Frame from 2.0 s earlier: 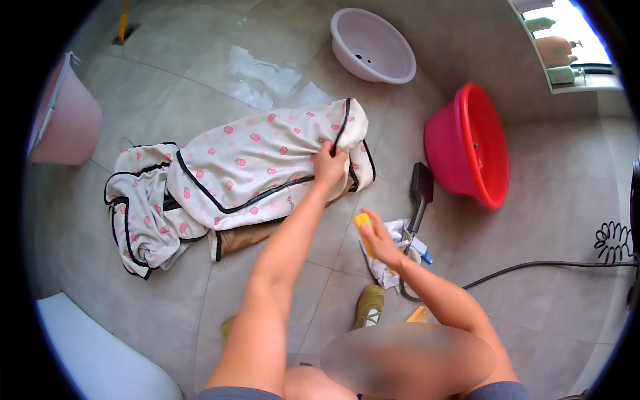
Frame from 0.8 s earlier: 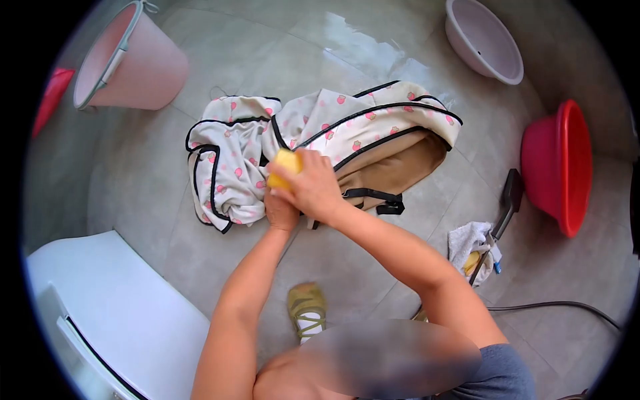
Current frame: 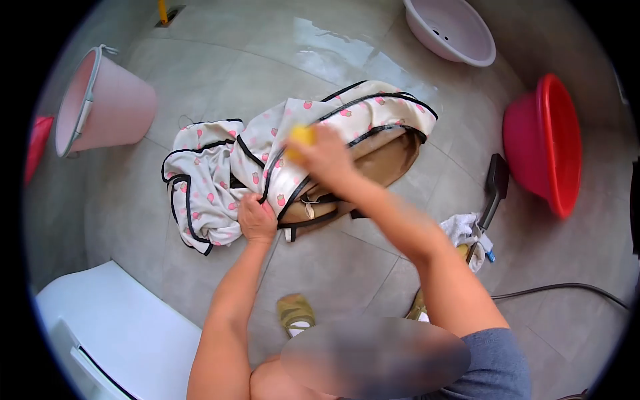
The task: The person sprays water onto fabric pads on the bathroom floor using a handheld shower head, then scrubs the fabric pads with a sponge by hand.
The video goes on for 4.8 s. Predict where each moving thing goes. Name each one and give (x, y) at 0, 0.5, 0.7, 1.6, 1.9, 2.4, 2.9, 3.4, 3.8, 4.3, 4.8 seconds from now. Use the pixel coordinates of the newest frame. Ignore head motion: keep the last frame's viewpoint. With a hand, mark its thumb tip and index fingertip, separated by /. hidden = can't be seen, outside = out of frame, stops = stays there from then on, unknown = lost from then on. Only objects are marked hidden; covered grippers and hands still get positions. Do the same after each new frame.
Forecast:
yellow soap-like scrubbing block: (301, 142) (254, 169) (305, 138) (436, 103) (454, 187) (413, 185) (397, 192) (279, 160) (276, 232) (282, 213) (279, 181)
strawberry-print fabric pad with brown backing: (340, 152) (346, 151) (344, 156) (348, 154) (347, 149) (432, 132) (328, 123) (319, 131) (314, 138) stops
left hand: (264, 201)/(257, 195) (265, 200)/(258, 195) (265, 200)/(258, 196) (285, 172)/(278, 151) (395, 120)/(378, 98) unknown
right hand: (303, 150)/(296, 138) (259, 180)/(256, 159) (305, 150)/(302, 135) (419, 107)/(431, 94) (447, 189)/(452, 170) (413, 175)/(409, 145) (385, 197)/(392, 167) (282, 175)/(267, 167) (280, 241)/(263, 236) (286, 232)/(268, 219) (281, 197)/(265, 181)

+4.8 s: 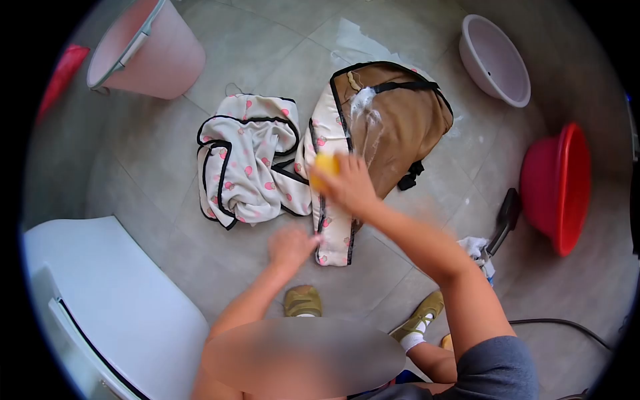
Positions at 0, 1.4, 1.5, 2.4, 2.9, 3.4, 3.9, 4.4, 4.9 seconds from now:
yellow soap-like scrubbing block: (324, 171) (343, 178) (358, 143) (349, 150) (369, 97) (367, 97) (353, 149) (426, 144) (401, 182)
strawberry-print fabric pad with brown backing: (368, 140) (373, 143) (369, 144) (368, 138) (357, 151) (363, 145) (371, 141) (368, 134) (368, 131)
left hand: (315, 241)/(300, 238) (340, 220)/(340, 214) (340, 223)/(339, 218) (340, 222)/(338, 219) (343, 220)/(337, 220) (341, 222)/(336, 221) (342, 219)/(338, 218) (382, 132)/(383, 125) (371, 126)/(372, 116)
right hand: (321, 186)/(312, 168) (336, 193)/(331, 176) (352, 158)/(347, 141) (343, 164)/(339, 144) (356, 106)/(364, 88) (357, 108)/(360, 91) (345, 163)/(343, 145) (441, 125)/(429, 120) (406, 165)/(398, 156)

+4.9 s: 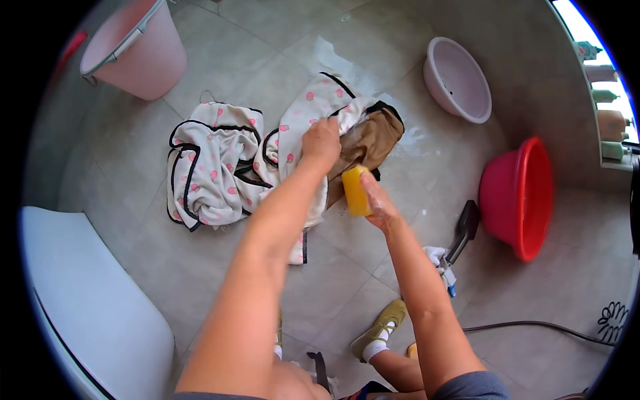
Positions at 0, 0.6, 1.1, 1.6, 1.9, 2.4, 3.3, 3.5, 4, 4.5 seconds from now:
yellow soap-like scrubbing block: (357, 190) (359, 173) (267, 172) (276, 166) (318, 101) (338, 134) (295, 127) (286, 151) (302, 98) (300, 117)
strawberry-print fabric pad with brown backing: (328, 142) (307, 157) (309, 147) (308, 144) (304, 148) (306, 157) (298, 175) stops
left hand: (330, 138)/(332, 128) (250, 222)/(251, 189) (250, 178)/(250, 176) (266, 190)/(261, 180) (277, 210)/(277, 208) (318, 135)/(311, 127) (282, 223)/(275, 220) (281, 225)/(276, 223) (283, 228)/(276, 228) (285, 229)/(279, 229)
right hand: (362, 173)/(356, 167) (354, 183)/(356, 162) (256, 186)/(257, 162) (266, 181)/(268, 159) (305, 107)/(315, 93) (329, 134)/(339, 120) (287, 139)/(288, 122) (278, 164)/(279, 147) (292, 106)/(297, 92) (292, 127)/(294, 112)

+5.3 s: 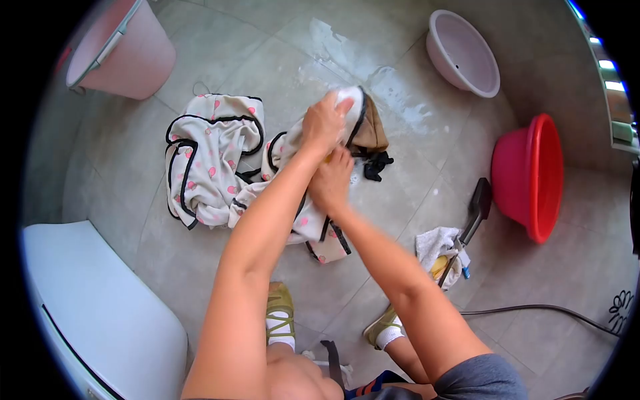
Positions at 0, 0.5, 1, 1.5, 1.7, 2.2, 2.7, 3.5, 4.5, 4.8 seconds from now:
yellow soap-like scrubbing block: (329, 158) (353, 229) (306, 128) (299, 162) (328, 142) (355, 233) (341, 237) (289, 152) (295, 139) (331, 169)
strawberry-print fabric pad with brown backing: (320, 165) (305, 156) (291, 162) (291, 160) (292, 162) (297, 175) (305, 179) (292, 189) (301, 171) (306, 176)
left hand: (352, 99)/(338, 102) (304, 208)/(323, 191) (300, 223)/(293, 229) (300, 223)/(295, 226) (304, 204)/(297, 208) (351, 165)/(345, 163) (345, 205)/(333, 194) (283, 225)/(279, 228) (277, 181)/(272, 174) (304, 125)/(287, 124)
right hand: (306, 165)/(315, 143) (344, 241)/(344, 213) (297, 141)/(297, 121) (289, 179)/(289, 159) (322, 142)/(333, 127) (373, 218)/(363, 208) (352, 198)/(343, 194) (281, 171)/(279, 148) (282, 141)/(290, 122) (349, 142)/(322, 137)

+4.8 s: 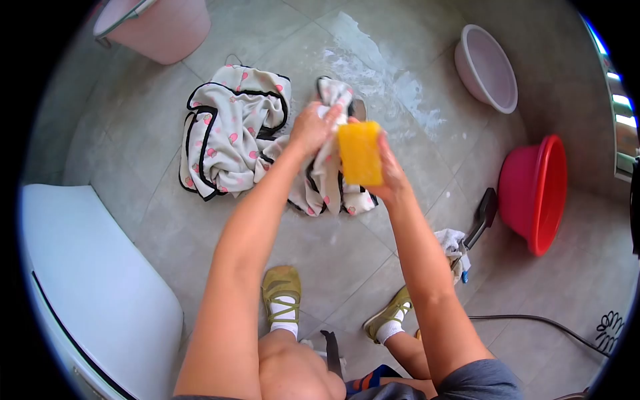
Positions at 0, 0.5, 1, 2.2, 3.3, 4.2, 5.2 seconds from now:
yellow soap-like scrubbing block: (360, 153) (410, 208) (378, 133) (415, 181) (335, 199) (377, 261) (337, 227)
strawberry-print fabric pad with brown backing: (325, 160) (348, 198) (341, 195) (437, 161) stops
strawberry-print fabric pad with black trim: (232, 130) (232, 130) (232, 130) (252, 130) (361, 169) (378, 228) (349, 186)
left hand: (337, 107)/(317, 104) (360, 197)/(357, 187) (342, 189)/(339, 175) (234, 118)/(212, 117) (320, 236)/(304, 230) (336, 302)/(329, 292) (333, 265)/(332, 256)
right hand: (384, 129)/(354, 121) (419, 191)/(420, 180) (366, 137)/(375, 124) (405, 177)/(421, 166) (324, 212)/(326, 193) (395, 248)/(399, 229) (332, 237)/(330, 221)

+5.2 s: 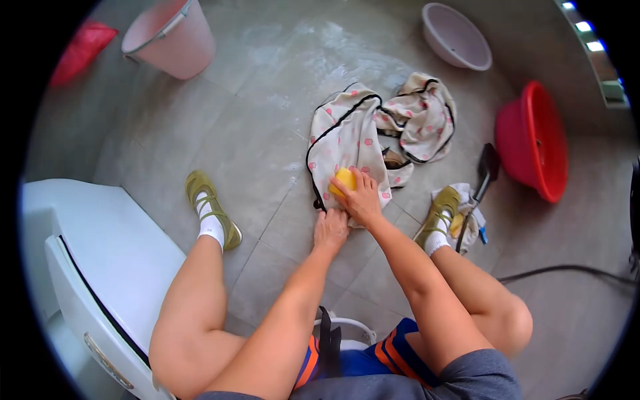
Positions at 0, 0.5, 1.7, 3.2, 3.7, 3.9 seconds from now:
yellow soap-like scrubbing block: (342, 182) (330, 91) (323, 74) (351, 145) (332, 103) (332, 100)
strawberry-print fabric pad with black trim: (350, 152) (338, 154) (338, 149) (348, 112) stops
left hand: (347, 227)/(344, 218) (348, 228)/(346, 221) (342, 230)/(341, 220) (322, 175)/(317, 156) (319, 172)/(316, 173) (311, 170)/(310, 170)
right hand: (339, 193)/(335, 176) (324, 102)/(323, 88) (316, 83)/(317, 70) (346, 163)/(337, 140) (330, 116)/(321, 108) (328, 114)/(321, 102)

